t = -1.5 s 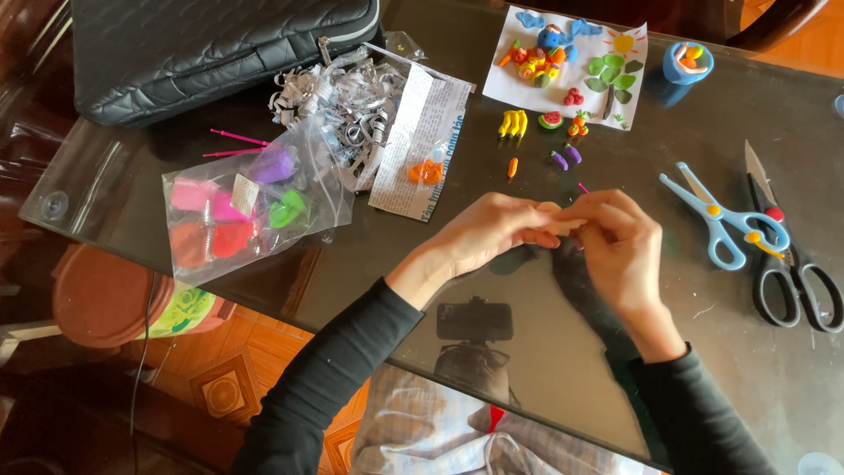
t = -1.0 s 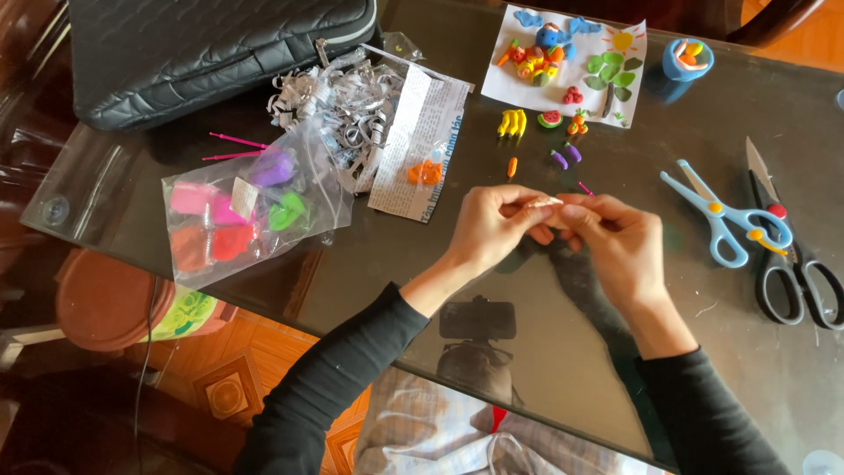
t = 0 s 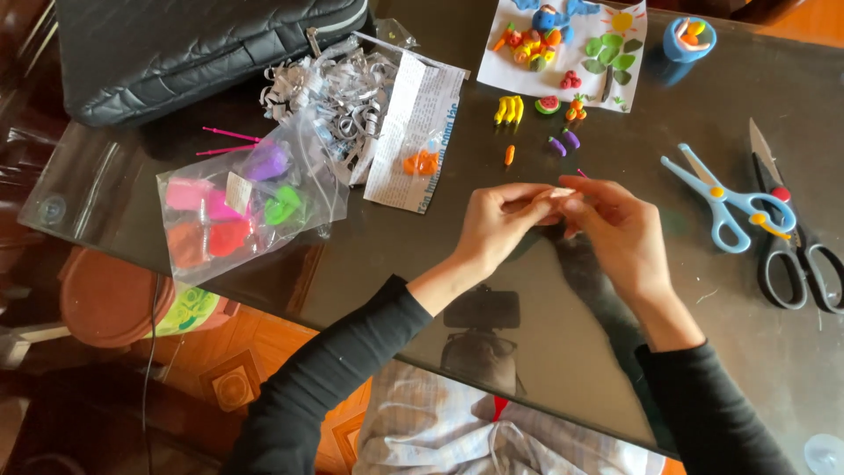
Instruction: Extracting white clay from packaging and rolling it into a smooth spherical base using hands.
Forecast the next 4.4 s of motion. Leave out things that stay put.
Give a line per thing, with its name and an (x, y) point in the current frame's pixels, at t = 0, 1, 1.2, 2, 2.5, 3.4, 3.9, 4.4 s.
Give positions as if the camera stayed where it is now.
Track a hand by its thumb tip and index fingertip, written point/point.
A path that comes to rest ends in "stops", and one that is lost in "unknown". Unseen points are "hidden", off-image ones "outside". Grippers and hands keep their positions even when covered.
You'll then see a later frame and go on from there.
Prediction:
left hand: (565, 194)/(563, 184) (556, 206)/(550, 203) (553, 191)/(550, 180) (546, 200)/(544, 198) (548, 191)/(548, 191) (551, 187)/(550, 180) (544, 187)/(542, 180) (556, 183)/(550, 171)
right hand: (567, 201)/(567, 179) (594, 190)/(597, 184) (558, 214)/(563, 184) (569, 193)/(562, 198) (601, 188)/(595, 171) (571, 190)/(569, 200) (599, 192)/(605, 182) (547, 223)/(585, 173)

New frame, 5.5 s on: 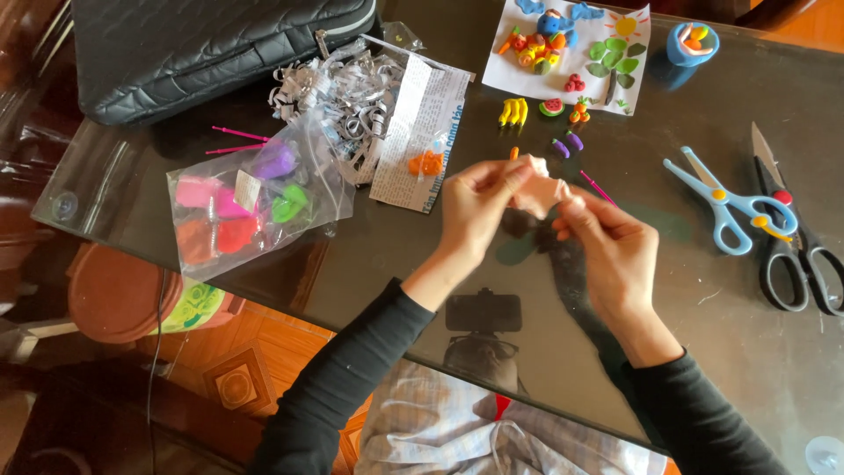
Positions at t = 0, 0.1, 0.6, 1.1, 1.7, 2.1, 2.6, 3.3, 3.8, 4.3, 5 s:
pale white clay lump: (541, 191) (553, 194) (554, 212) (570, 201) (574, 192) (563, 196) (556, 205) (553, 195) (551, 177) (560, 202) (574, 196)
left hand: (532, 168)/(522, 164) (548, 174)/(539, 169) (566, 200)/(565, 202) (572, 207)/(566, 188) (561, 198)/(553, 190) (568, 187)/(558, 177) (560, 191)/(554, 180) (548, 194)/(543, 181) (552, 191)/(539, 166) (554, 210)/(556, 185) (561, 206)/(558, 190)
right hand: (567, 198)/(565, 190) (580, 193)/(573, 180) (565, 205)/(566, 187) (567, 199)/(564, 195) (605, 188)/(611, 163) (554, 206)/(577, 174) (548, 212)/(563, 188) (577, 189)/(572, 191) (570, 201)/(577, 170) (555, 203)/(557, 192) (600, 176)/(606, 166)

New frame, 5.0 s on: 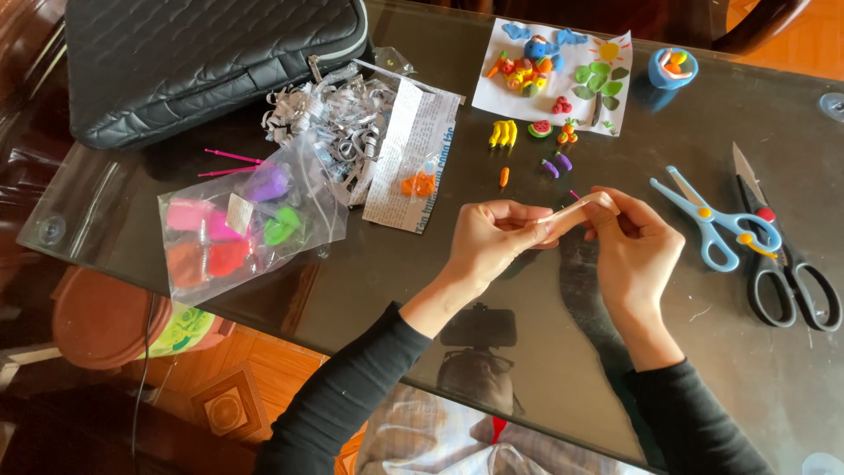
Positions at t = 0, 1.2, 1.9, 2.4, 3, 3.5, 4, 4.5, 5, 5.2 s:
pale white clay lump: (567, 218) (563, 227) (552, 221) (541, 215) (557, 246) (570, 230) (540, 207) (539, 230) (556, 218) (546, 219)
left hand: (554, 227)/(551, 212) (570, 248)/(557, 217) (557, 223)/(544, 218) (547, 221)/(548, 223) (559, 247)/(554, 249) (555, 233)/(556, 240) (550, 222)/(540, 205) (541, 224)/(517, 217) (530, 212)/(535, 204) (536, 214)/(534, 204)
right hand: (592, 197)/(597, 188) (559, 226)/(560, 221) (573, 225)/(571, 210) (586, 234)/(560, 209) (576, 235)/(577, 213) (596, 212)/(593, 213) (555, 251)/(536, 227) (546, 240)/(544, 228) (602, 210)/(586, 215) (568, 233)/(547, 228)

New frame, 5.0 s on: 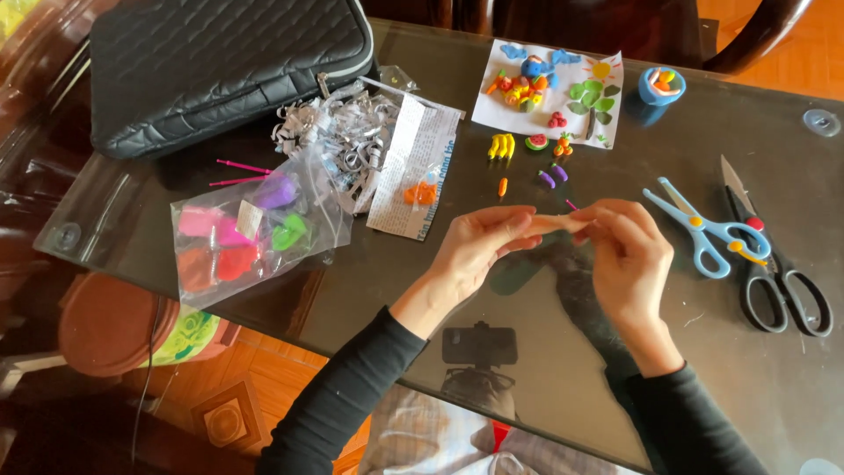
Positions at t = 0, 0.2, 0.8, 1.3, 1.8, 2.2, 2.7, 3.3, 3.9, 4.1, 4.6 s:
pale white clay lump: (553, 223) (543, 224) (548, 225) (544, 227) (567, 226) (543, 198) (544, 233) (564, 220) (547, 229) (552, 234) (552, 225)
left hand: (528, 218)/(533, 210) (534, 220)/(532, 211) (554, 227)/(551, 228) (553, 232)/(552, 216) (556, 238)/(556, 227) (535, 219)/(531, 206) (549, 238)/(550, 228) (549, 227)/(548, 218) (547, 236)/(542, 234) (551, 239)/(554, 236) (540, 226)/(549, 225)
right hand: (596, 215)/(581, 220) (564, 237)/(543, 231) (566, 217)/(566, 208) (563, 227)/(564, 219) (597, 208)/(593, 211) (549, 248)/(541, 211) (549, 234)/(551, 222) (593, 207)/(584, 205) (551, 232)/(564, 206) (555, 224)/(562, 228) (607, 227)/(579, 215)

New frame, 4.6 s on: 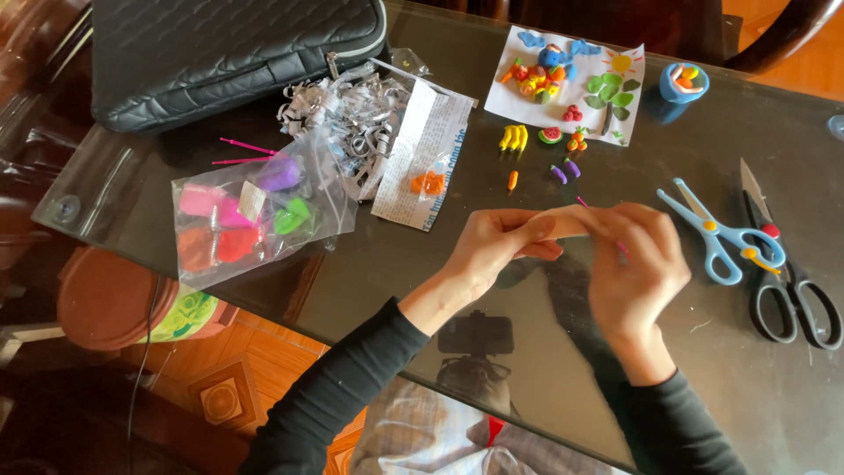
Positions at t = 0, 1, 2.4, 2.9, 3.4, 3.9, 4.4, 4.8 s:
pale white clay lump: (564, 222) (549, 221) (569, 232) (532, 196) (553, 232) (562, 219) (551, 225) (544, 222)
left hand: (552, 221)/(560, 221) (555, 221)/(556, 222) (549, 238)/(553, 220) (543, 208)/(528, 181) (553, 233)/(549, 231) (551, 215)/(550, 209) (547, 214)/(554, 197) (559, 230)/(553, 201)
right hand: (621, 226)/(594, 212) (562, 229)/(566, 220) (590, 219)/(592, 215) (582, 253)/(560, 203) (556, 224)/(557, 223) (590, 215)/(567, 214) (564, 230)/(570, 224) (545, 243)/(553, 213)

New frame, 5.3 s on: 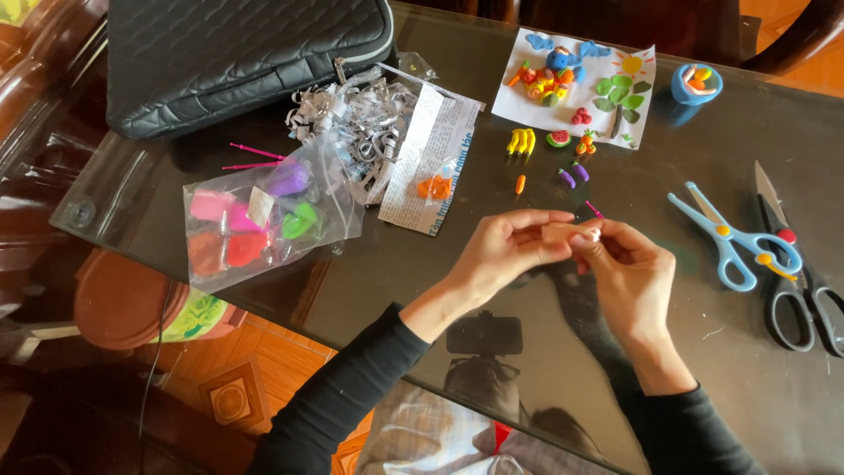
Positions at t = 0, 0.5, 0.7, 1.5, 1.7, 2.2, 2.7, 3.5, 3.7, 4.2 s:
pale white clay lump: (567, 236) (584, 238) (579, 223) (563, 240) (577, 237) (554, 220) (562, 232) (560, 213) (551, 206) (563, 229)
left hand: (573, 253)/(569, 217) (562, 250)/(569, 233) (553, 232)/(557, 214) (562, 245)/(558, 226) (567, 240)/(565, 225) (543, 222)/(540, 200) (560, 241)/(565, 213) (547, 217)/(540, 205) (565, 227)/(548, 190) (554, 228)/(553, 216)
right hand: (574, 234)/(579, 233) (617, 220)/(618, 219) (625, 230)/(616, 209) (565, 236)/(570, 233) (600, 220)/(597, 223) (571, 241)/(582, 208) (565, 244)/(574, 222) (596, 222)/(596, 202) (565, 244)/(547, 224) (580, 223)/(578, 229)

